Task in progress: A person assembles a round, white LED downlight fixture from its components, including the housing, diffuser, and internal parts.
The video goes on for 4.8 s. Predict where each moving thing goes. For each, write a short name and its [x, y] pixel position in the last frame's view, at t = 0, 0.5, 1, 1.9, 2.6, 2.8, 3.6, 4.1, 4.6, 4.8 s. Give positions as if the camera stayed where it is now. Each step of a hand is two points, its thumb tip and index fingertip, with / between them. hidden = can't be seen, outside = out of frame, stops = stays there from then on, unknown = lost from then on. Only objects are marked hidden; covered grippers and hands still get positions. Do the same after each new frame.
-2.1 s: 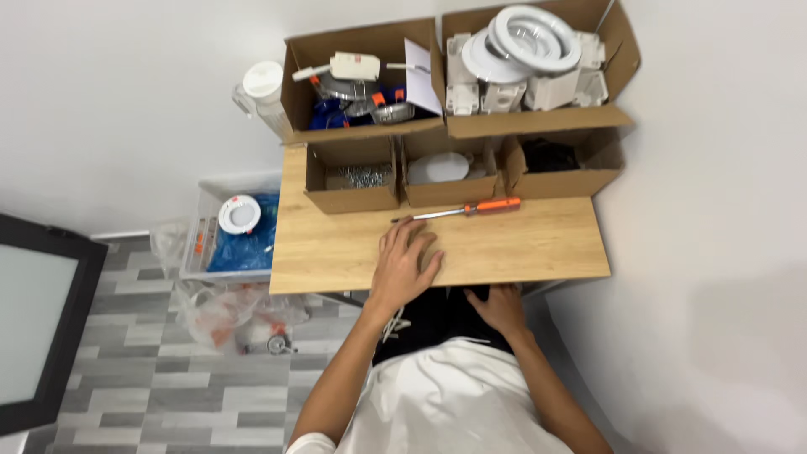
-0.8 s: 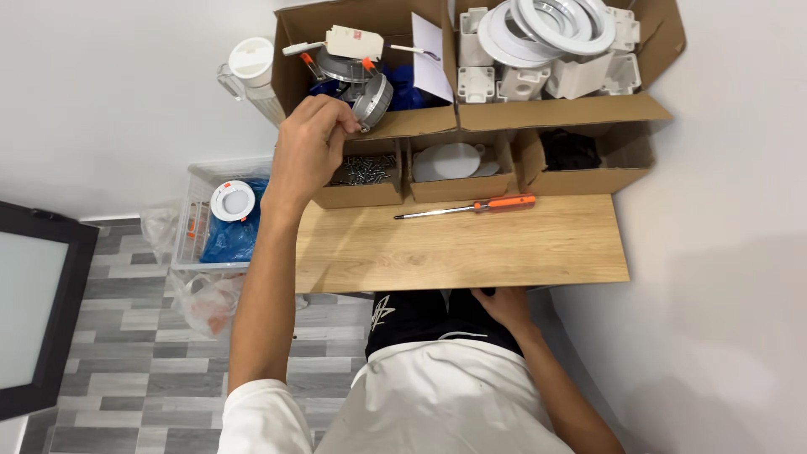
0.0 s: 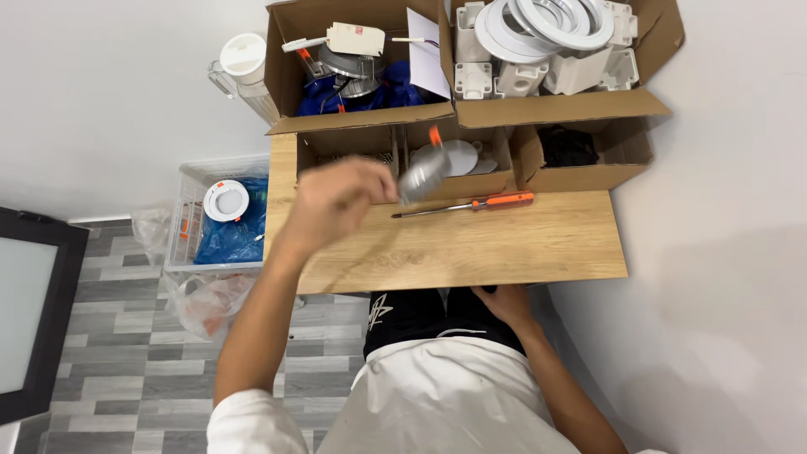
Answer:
round metal LED housing with orange clips: [424, 173] [387, 242] [368, 241] stops
white plastic trim ring: [561, 15] [561, 15] [561, 15] [561, 15] outside outside [513, 190] [457, 255] stops
left hand: [377, 192]/[388, 212] [369, 272]/[369, 283] [342, 267]/[351, 277] [450, 272]/[451, 273] [453, 268]/[448, 266] [453, 268]/[449, 266] [450, 274]/[438, 253] [473, 303]/[454, 232] stops
right hand: [471, 290]/[492, 261] [470, 289]/[492, 259] [469, 319]/[486, 283] [506, 120]/[508, 95] [543, 37]/[552, 25] [567, 9]/[559, 10] [562, 200]/[563, 198] [494, 265]/[488, 260] [465, 166]/[464, 159] [475, 155]/[482, 164]

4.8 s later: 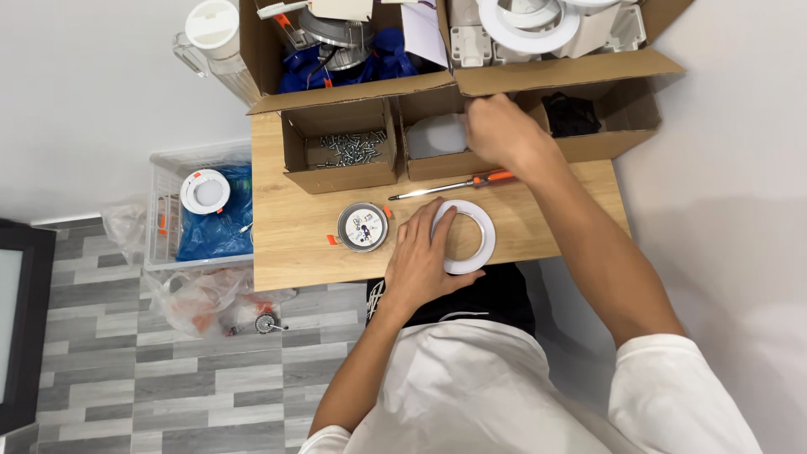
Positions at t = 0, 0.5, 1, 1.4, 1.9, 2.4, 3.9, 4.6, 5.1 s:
white plastic trim ring: [462, 236] [460, 233] [462, 233] [462, 232] [462, 229] [465, 223] stops
frosted white diffuser disc: hidden [436, 135] [438, 130] [477, 120] [487, 205] [462, 234] [461, 225] [466, 224] [467, 222]
left hand: [479, 282]/[456, 214] [485, 278]/[455, 213] [485, 278]/[457, 215] [486, 278]/[456, 214] [487, 274]/[445, 205] [480, 264]/[463, 232] [469, 256]/[454, 236] [462, 246]/[460, 239] [481, 262]/[473, 232]
right hand: [470, 128]/[476, 137] [458, 132]/[456, 122] [450, 131]/[453, 109] [473, 119]/[486, 100] [506, 205]/[506, 187] [479, 236]/[477, 214] [505, 208]/[503, 200] [494, 219]/[493, 208] [491, 222]/[487, 213]

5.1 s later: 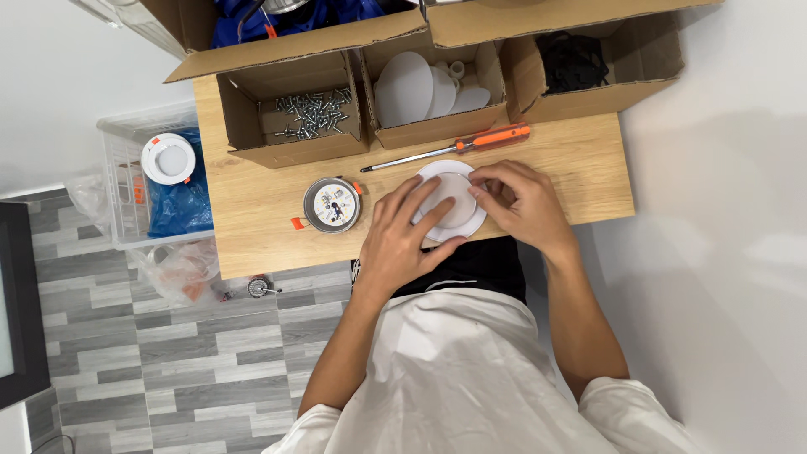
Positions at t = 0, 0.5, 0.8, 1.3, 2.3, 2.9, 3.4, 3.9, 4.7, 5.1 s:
round metal LED housing with orange clips: [332, 204] [332, 204] [332, 204] [332, 204] [333, 205] [430, 234] [443, 199] stops
white plastic trim ring: [448, 201] [445, 206] [443, 208] [433, 200] stops
left hand: [466, 242]/[456, 209] [460, 236]/[446, 219] [459, 234]/[442, 222] [453, 229]/[447, 223] [352, 235]/[328, 214] [425, 262]/[428, 236] [422, 213]/[418, 184] [427, 200]/[427, 172] [422, 206]/[424, 183] [423, 208]/[425, 184]
right hand: [477, 196]/[473, 186] [469, 209]/[465, 201] [466, 214]/[467, 211] [468, 213]/[461, 205] [473, 206]/[468, 193] [457, 255]/[464, 202] [469, 201]/[479, 169] [454, 204]/[454, 171] stops

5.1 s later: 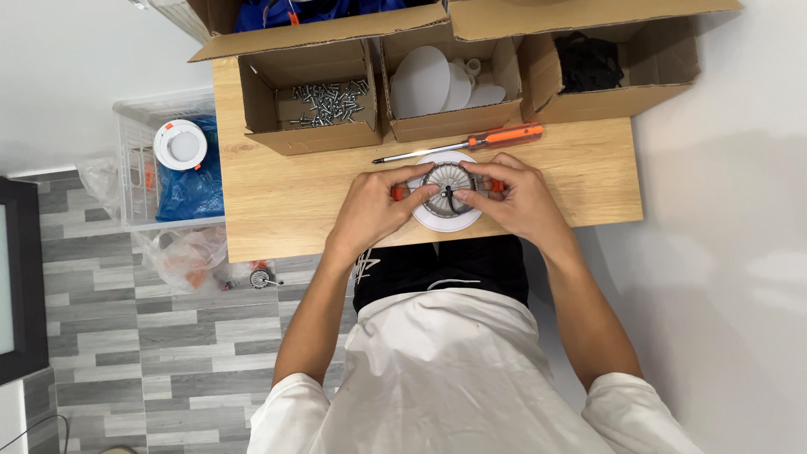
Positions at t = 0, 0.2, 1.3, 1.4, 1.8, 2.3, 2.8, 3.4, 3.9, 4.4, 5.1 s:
round metal LED housing with orange clips: [448, 190] [448, 191] [452, 223] [458, 236] [465, 256] [468, 255] [466, 248] [473, 248] [483, 233] [482, 238] [460, 222]
white plastic trim ring: [446, 194] [447, 195] [477, 231] [487, 246] [501, 270] [501, 267] [497, 259] [504, 258] [516, 242] [511, 243] [468, 228]
left hand: [433, 200]/[436, 177] [435, 197]/[436, 174] [464, 263]/[469, 197] [471, 280]/[473, 205] [481, 306]/[482, 231] [484, 306]/[485, 228] [485, 289]/[478, 218] [498, 297]/[489, 221] [502, 273]/[477, 204] [501, 283]/[482, 212] [441, 235]/[444, 194]
right hand: [462, 202]/[464, 168] [460, 202]/[463, 170] [490, 231]/[510, 174] [493, 293]/[511, 183] [469, 325]/[490, 194] [478, 320]/[486, 195] [475, 316]/[489, 188] [494, 311]/[481, 190] [519, 274]/[505, 180] [515, 268]/[494, 180] [433, 272]/[466, 186]

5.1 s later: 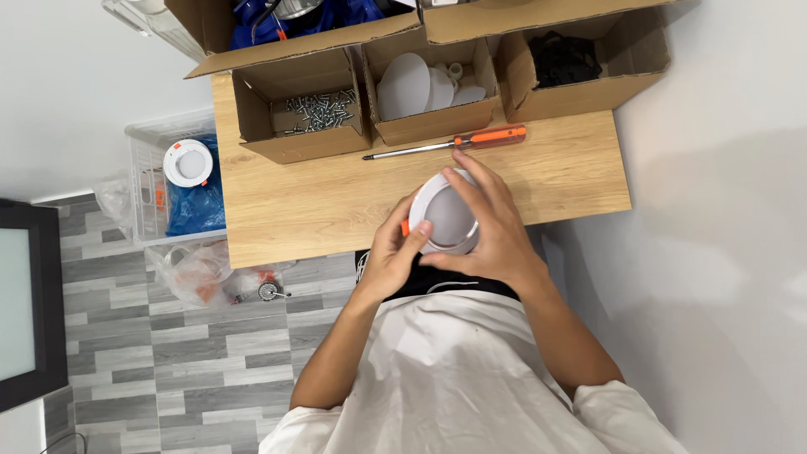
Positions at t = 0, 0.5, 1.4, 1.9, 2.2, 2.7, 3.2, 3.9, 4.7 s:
round metal LED housing with orange clips: [445, 213] [431, 204] [407, 194] [395, 189] [337, 183] hidden hidden hidden hidden
white plastic trim ring: [445, 213] [432, 222] [432, 225] [404, 211] [352, 208] [184, 223] [182, 196] [171, 203] [181, 218]
frosted white diffuser disc: [449, 216] [432, 230] [432, 225] [404, 215] [350, 210] [173, 224] [174, 197] [165, 200] hidden
left hand: [429, 228]/[431, 190] [418, 236]/[420, 194] [401, 229]/[411, 214] [380, 239]/[370, 199] [335, 241]/[316, 205] [182, 259]/[182, 238] [186, 209]/[198, 213] [175, 199]/[177, 196] [130, 166]/[142, 170]
right hand: [420, 263]/[446, 176] [462, 236]/[458, 196] [471, 225]/[461, 198] [455, 235]/[445, 191] [447, 233]/[433, 209] [465, 216]/[454, 206] [465, 211]/[456, 201] [482, 213]/[471, 200] [464, 211]/[449, 196]

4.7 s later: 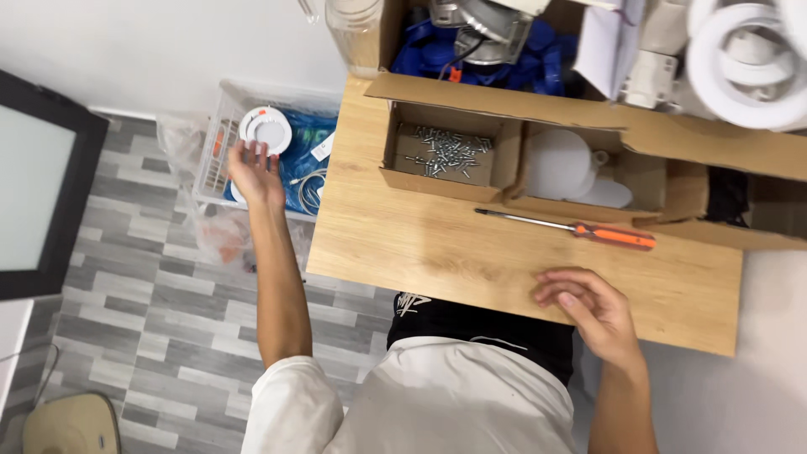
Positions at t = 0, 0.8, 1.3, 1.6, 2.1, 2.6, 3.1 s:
LED downlight with wired white driver box: hidden [514, 3] outside outside [440, 195] [513, 296] [545, 287]
left hand: [235, 133]/[240, 136] [540, 44]/outside [531, 43]/outside outside [380, 194]/[441, 156] [497, 274]/[518, 286] [459, 271]/[471, 267]
right hand: [566, 301]/[553, 279] [569, 309]/[556, 292] [568, 311]/[558, 295] [568, 312]/[556, 295] [566, 313]/[555, 287] [546, 307]/[550, 281] [578, 311]/[590, 266]

